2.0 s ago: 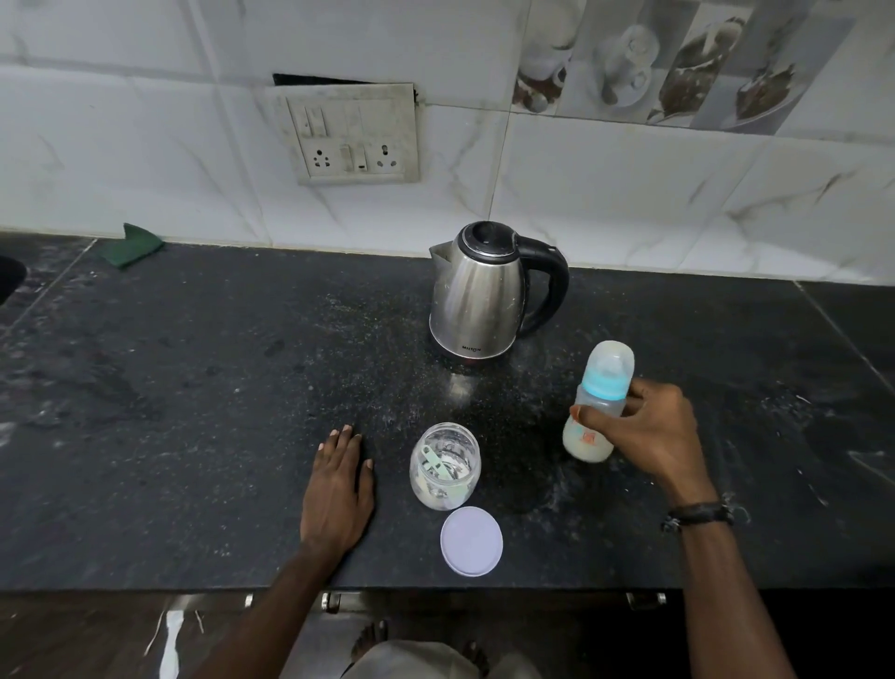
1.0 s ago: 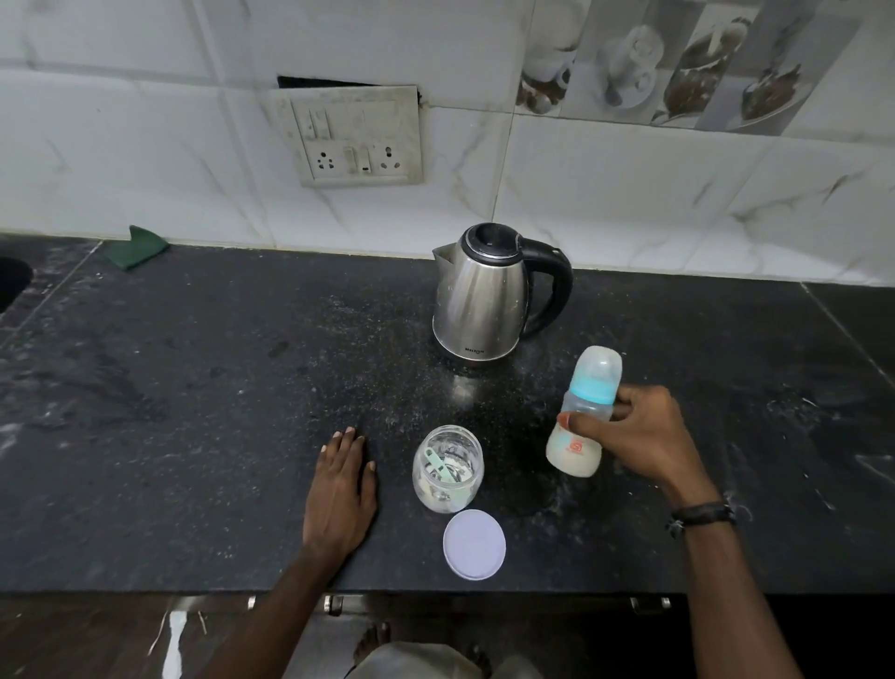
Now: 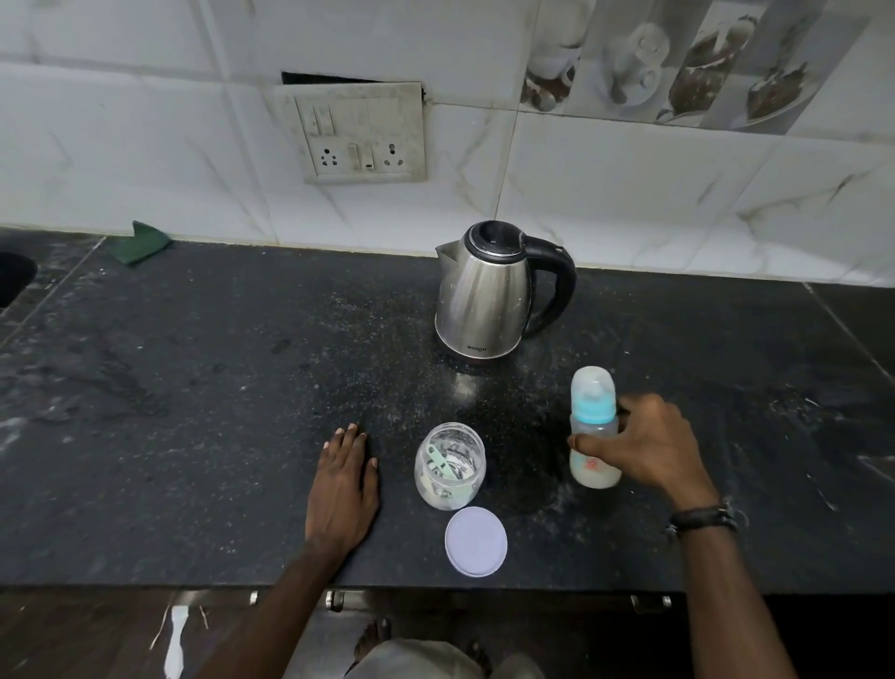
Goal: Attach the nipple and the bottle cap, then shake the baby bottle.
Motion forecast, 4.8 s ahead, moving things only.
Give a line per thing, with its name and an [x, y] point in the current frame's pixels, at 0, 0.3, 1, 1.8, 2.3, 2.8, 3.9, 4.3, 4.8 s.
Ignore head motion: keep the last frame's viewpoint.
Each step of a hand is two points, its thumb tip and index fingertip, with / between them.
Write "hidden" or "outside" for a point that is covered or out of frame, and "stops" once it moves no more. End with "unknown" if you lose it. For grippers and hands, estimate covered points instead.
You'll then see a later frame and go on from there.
baby bottle with blue collar: [594, 427] [588, 418] [600, 414] [602, 417] [587, 420] [599, 410] [617, 392] [586, 412] [589, 416]
right hand: [569, 439]/[591, 419] [568, 432]/[586, 414] [575, 427]/[600, 412] [579, 428]/[599, 408] [566, 427]/[581, 409] [598, 401]/[604, 396] [610, 389]/[612, 378] [589, 406]/[593, 388] [587, 414]/[591, 395]

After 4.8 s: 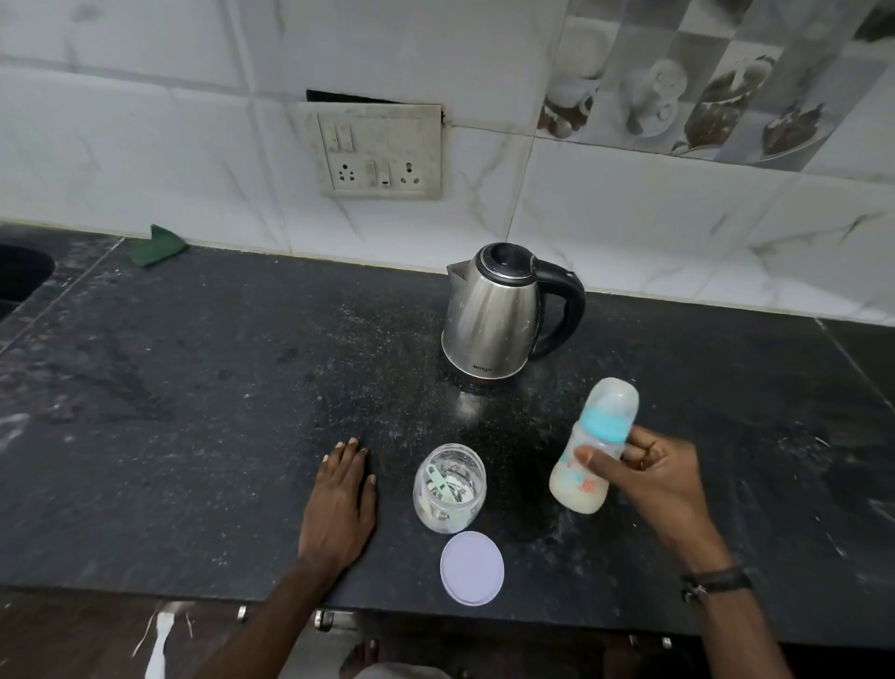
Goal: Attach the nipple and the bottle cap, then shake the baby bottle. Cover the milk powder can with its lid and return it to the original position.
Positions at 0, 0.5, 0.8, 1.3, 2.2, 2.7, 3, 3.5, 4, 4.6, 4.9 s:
baby bottle with blue collar: [594, 445] [610, 433] [628, 425] [617, 443] [597, 448] [585, 446] [564, 389] [530, 375] stops
right hand: [592, 444]/[596, 424] [600, 436]/[606, 418] [611, 449]/[616, 419] [616, 450]/[613, 427] [582, 450]/[592, 434] [568, 450]/[579, 436] [541, 402]/[561, 381] [510, 388]/[535, 372] [505, 402]/[534, 378] [470, 554]/[506, 516] [426, 601]/[481, 535]

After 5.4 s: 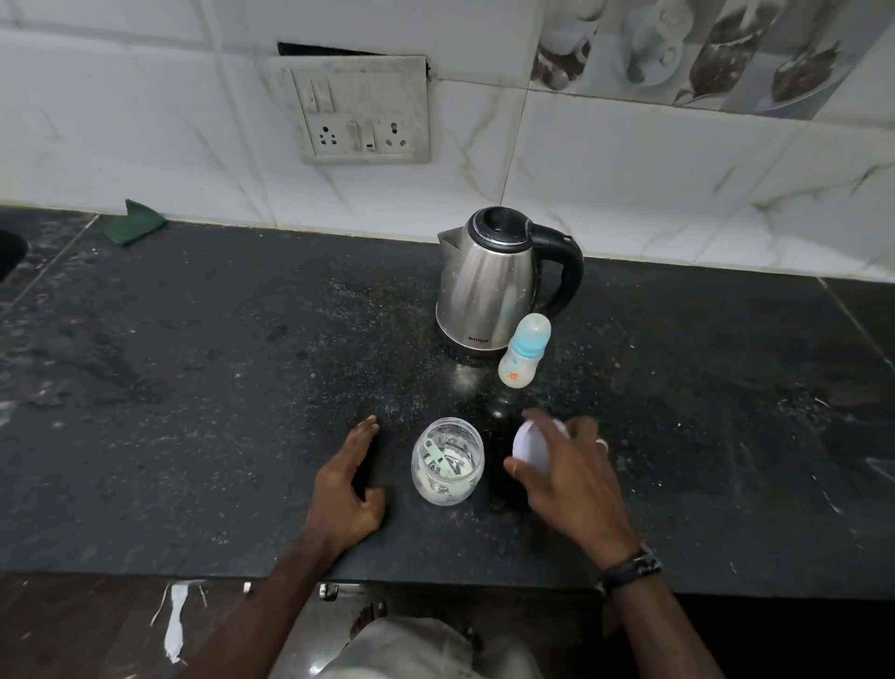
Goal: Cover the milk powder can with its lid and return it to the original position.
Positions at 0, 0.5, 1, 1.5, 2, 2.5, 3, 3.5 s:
clear milk powder jar: [447, 463] [447, 463] [441, 470] [437, 470] [433, 474] [435, 471] [453, 439] [467, 369]
round lavender lid: [537, 445] [455, 439] [445, 443] [438, 447] [437, 451] [441, 445] [454, 416] [469, 345]
left hand: [377, 485]/[375, 425] [444, 526]/[399, 417] [456, 507]/[425, 433] [455, 501]/[429, 432] [457, 502]/[424, 436] [457, 501]/[427, 439] [461, 466]/[427, 409] [480, 398]/[441, 353]
right hand: [505, 462]/[526, 407] [447, 476]/[471, 449] [457, 479]/[407, 421] [422, 414]/[459, 429] [437, 478]/[425, 422] [432, 479]/[458, 435] [443, 447]/[482, 395] [488, 408]/[506, 396]

